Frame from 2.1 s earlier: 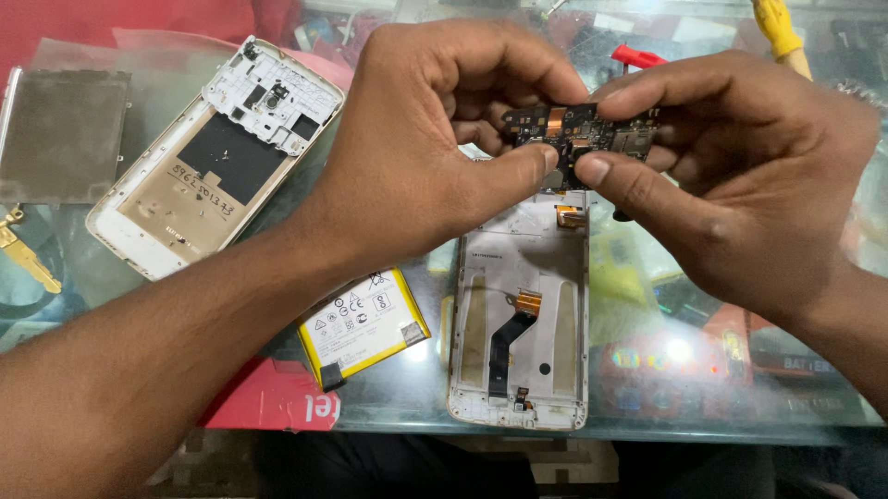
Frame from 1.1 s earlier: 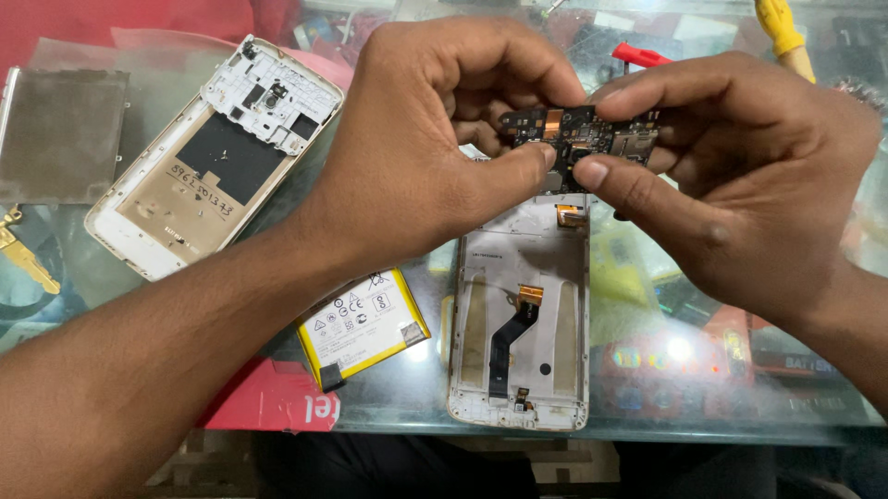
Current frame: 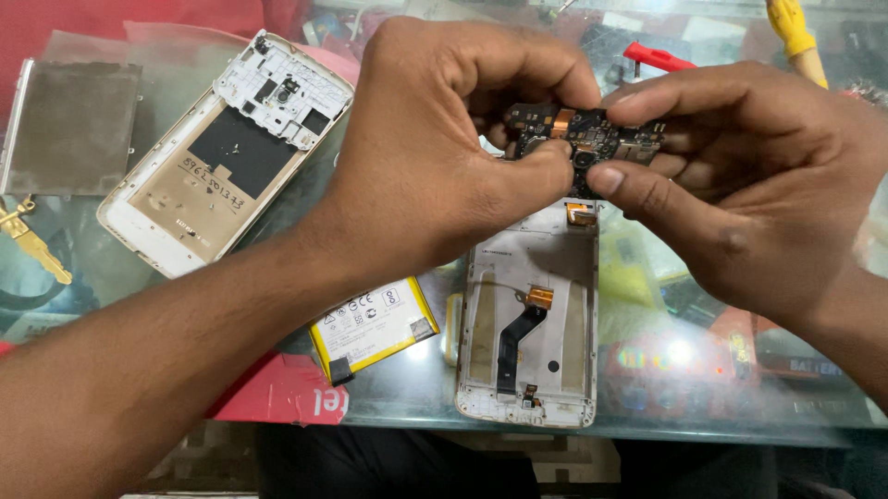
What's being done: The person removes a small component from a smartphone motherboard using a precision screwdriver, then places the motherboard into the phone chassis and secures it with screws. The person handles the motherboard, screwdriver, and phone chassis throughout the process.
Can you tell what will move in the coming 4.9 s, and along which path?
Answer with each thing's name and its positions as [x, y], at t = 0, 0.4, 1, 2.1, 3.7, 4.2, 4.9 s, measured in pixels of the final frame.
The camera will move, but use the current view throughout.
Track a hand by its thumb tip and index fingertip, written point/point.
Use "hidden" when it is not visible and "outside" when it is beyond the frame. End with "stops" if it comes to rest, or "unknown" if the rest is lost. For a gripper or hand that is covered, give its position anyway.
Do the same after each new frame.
black smartphone motherboard: [586, 144] [604, 136] [569, 212] [579, 216] [683, 100] [667, 74] [635, 101]
small camera module with copper flex: [584, 158] [601, 149] [569, 221] [596, 223] hidden hidden hidden
left hand: [577, 145]/[584, 110] [588, 140]/[595, 94] [552, 217]/[561, 172] [561, 199]/[576, 148] [612, 289]/[581, 268] [259, 225]/[245, 216] [142, 163]/[130, 137]
right hand: [606, 170]/[626, 112] [623, 148]/[643, 95] [598, 232]/[612, 157] [604, 234]/[609, 188] [741, 121]/[743, 125] [740, 111]/[745, 81] [619, 158]/[624, 131]

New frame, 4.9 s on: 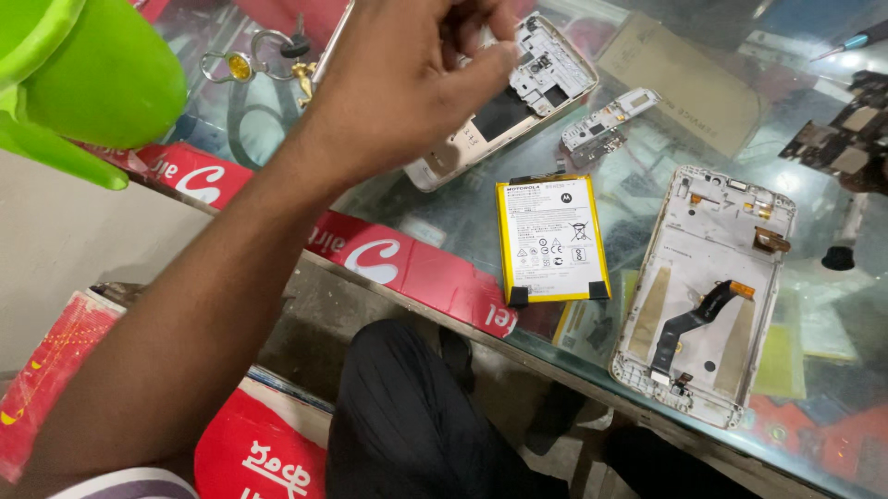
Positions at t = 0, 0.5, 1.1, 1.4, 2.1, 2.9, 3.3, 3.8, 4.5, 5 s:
black smartphone motherboard: [849, 133] [813, 181] [825, 184] [824, 189] [813, 193] [789, 197] stops
small camera module with copper flex: hidden hidden hidden hidden [813, 209] [789, 208] stops
left hand: [506, 61]/[500, 44] [887, 94]/[883, 130] [791, 191]/[867, 147] [792, 193]/[869, 150] [787, 193]/[837, 159] [785, 198]/[808, 171] [782, 197]/[806, 164] [780, 194]/[804, 162] [774, 196]/[801, 169] [782, 197]/[808, 171]
right hand: [811, 181]/[825, 158] [834, 200]/[857, 171] [841, 218]/[865, 189] [835, 225]/[856, 194] [813, 231]/[859, 187] [803, 227]/[832, 184] [796, 219]/[824, 181] [798, 215]/[830, 181] [798, 222]/[835, 193] [801, 226]/[834, 194]

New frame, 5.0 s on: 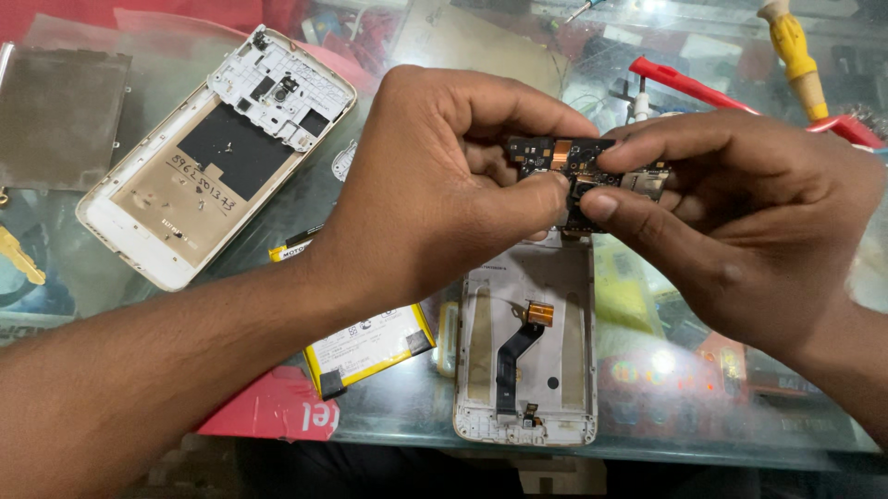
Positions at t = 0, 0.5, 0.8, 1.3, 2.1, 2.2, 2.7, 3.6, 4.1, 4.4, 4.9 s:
black smartphone motherboard: [586, 173] [585, 174] [590, 165] [589, 170] [592, 169] [593, 170] [594, 174] [601, 183] [588, 184] [584, 173] [589, 168]
small camera module with copper flex: [586, 186] [586, 191] [593, 176] [590, 184] [604, 178] [604, 179] hidden hidden hidden [595, 185] [598, 182]
left hand: [570, 184]/[589, 146] [570, 190]/[587, 158] [570, 171]/[592, 134] [565, 182]/[584, 142] [563, 186]/[598, 130] [565, 187]/[594, 136] [552, 189]/[611, 140] [555, 189]/[609, 157] [567, 189]/[604, 161] [563, 189]/[600, 139] [561, 184]/[597, 134]
right hand: [605, 198]/[622, 159] [608, 202]/[627, 160] [616, 186]/[632, 145] [615, 196]/[634, 147] [618, 198]/[646, 151] [609, 199]/[639, 155] [601, 194]/[628, 170] [608, 209]/[633, 184] [602, 221]/[623, 191] [601, 221]/[620, 173] [600, 204]/[629, 159]

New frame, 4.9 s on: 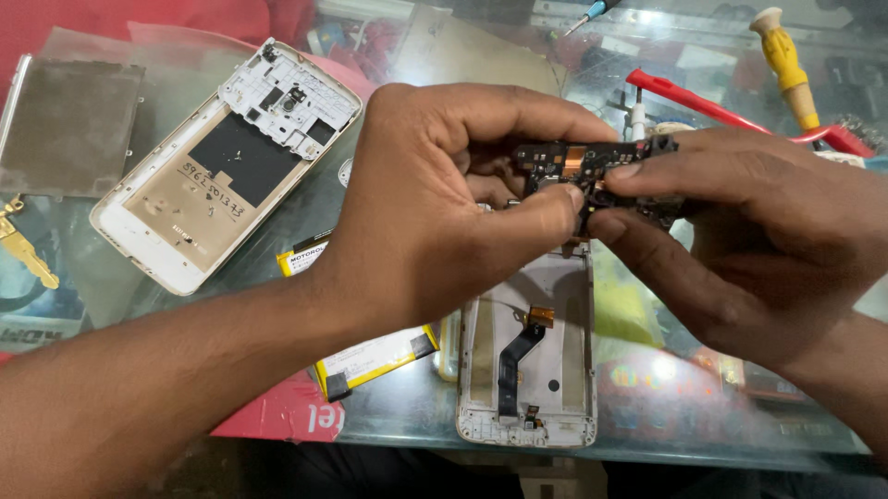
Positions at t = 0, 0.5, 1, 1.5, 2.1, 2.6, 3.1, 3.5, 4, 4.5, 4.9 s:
left hand: [563, 196]/[598, 148] [555, 188]/[597, 135] [557, 189]/[600, 136] [572, 184]/[596, 145] [561, 178]/[590, 135] [564, 190]/[596, 136] [563, 191]/[596, 139] [560, 192]/[598, 141] [562, 200]/[597, 157] [563, 186]/[600, 141] [557, 188]/[603, 135]

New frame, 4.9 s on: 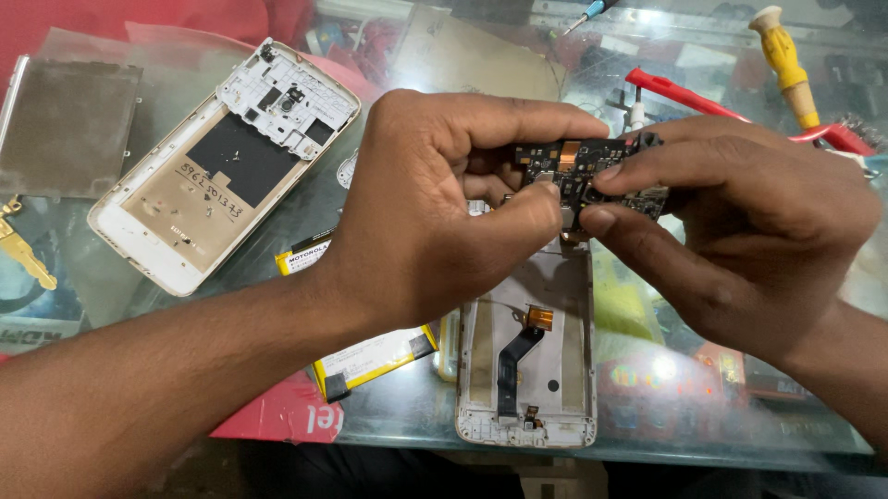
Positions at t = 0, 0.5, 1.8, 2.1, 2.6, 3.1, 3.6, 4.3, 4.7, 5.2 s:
black smartphone motherboard: [586, 177] [586, 182] [603, 184] [604, 182] [600, 189] [586, 192] [583, 180] [586, 164] [589, 167] [585, 148]
small camera module with copper flex: [592, 193] [594, 195] [608, 194] [608, 193] [604, 199] [593, 204] [590, 193] [593, 180] [599, 178] [611, 177]
left hand: [553, 187]/[599, 133] [557, 197]/[594, 147] [560, 193]/[602, 154] [559, 194]/[605, 153] [559, 194]/[604, 162] [561, 196]/[591, 165] [549, 186]/[590, 150] [557, 165]/[599, 116] [546, 176]/[601, 107] [542, 158]/[588, 87]
right hand: [596, 209]/[625, 166] [598, 212]/[621, 171] [613, 210]/[658, 165] [611, 212]/[652, 165] [615, 227]/[645, 188] [620, 227]/[644, 189] [601, 208]/[622, 176] [597, 197]/[616, 161] [610, 195]/[631, 156] [639, 177]/[650, 183]

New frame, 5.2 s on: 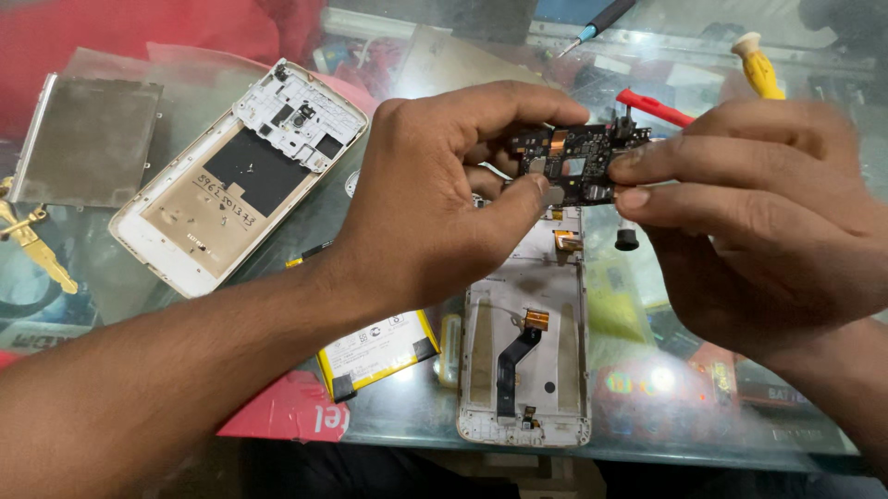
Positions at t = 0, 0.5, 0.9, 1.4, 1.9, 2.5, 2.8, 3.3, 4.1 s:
black smartphone motherboard: [577, 164] [134, 330] [283, 213] [500, 44] [526, 138] [540, 159] [542, 167] [530, 170] [529, 203]
small camera module with copper flex: [601, 191] [613, 190] [611, 198] [619, 199] [633, 201] [630, 205] [629, 207] [628, 206] [635, 188]
left hand: [537, 173]/[580, 108] [243, 344]/[263, 287] outside/[311, 464] [450, 78]/outside [494, 149]/[517, 95] [502, 174]/[520, 108] [509, 182]/[522, 118] [509, 181]/[509, 124] [510, 201]/[497, 172]
right hand: [628, 190]/[637, 196] [638, 173]/[654, 196] [631, 182]/[651, 203] [636, 185]/[666, 206] [652, 197]/[677, 214] [650, 204]/[683, 216] [649, 202]/[679, 215] [642, 204]/[677, 209] [649, 190]/[679, 176]

